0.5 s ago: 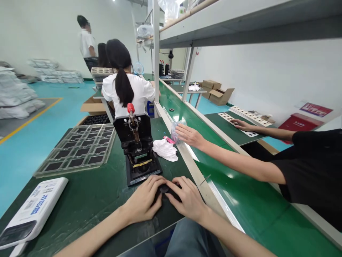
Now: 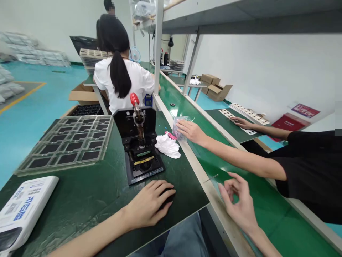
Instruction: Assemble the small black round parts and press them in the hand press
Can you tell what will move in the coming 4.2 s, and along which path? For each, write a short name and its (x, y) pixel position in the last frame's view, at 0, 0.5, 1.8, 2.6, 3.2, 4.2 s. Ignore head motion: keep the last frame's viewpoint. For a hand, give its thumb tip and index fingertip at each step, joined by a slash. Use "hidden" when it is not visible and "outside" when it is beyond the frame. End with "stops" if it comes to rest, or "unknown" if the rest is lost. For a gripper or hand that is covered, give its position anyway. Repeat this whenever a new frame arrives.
small black round part: (168, 197) (167, 200) (162, 202) (162, 205) (155, 208) (161, 208)
thin cotton swab: (211, 178) (219, 184) (158, 161) (160, 162) (162, 162) (185, 188)
left hand: (189, 202)/(197, 194) (188, 201)/(195, 191) (189, 205)/(190, 187) (192, 213)/(189, 186) (190, 221)/(188, 184) (189, 212)/(187, 186)
right hand: (241, 187)/(244, 176) (235, 184)/(231, 187) (171, 159)/(172, 166) (171, 161)/(167, 162) (203, 126)/(199, 127) (188, 187)/(188, 192)

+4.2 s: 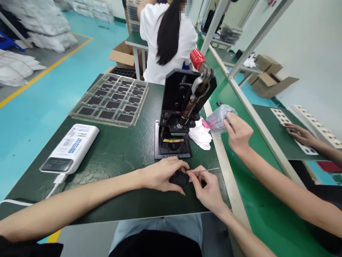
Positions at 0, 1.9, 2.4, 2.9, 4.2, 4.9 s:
small black round part: (180, 179) hidden hidden (191, 159) (191, 165) (189, 166)
thin cotton swab: (205, 171) (190, 151) (199, 153) (209, 155) (207, 152) (206, 146)
right hand: (210, 172)/(208, 176) (194, 166)/(198, 164) (196, 165)/(199, 165) (215, 159)/(208, 153) (217, 168)/(215, 160) (210, 160)/(207, 163)

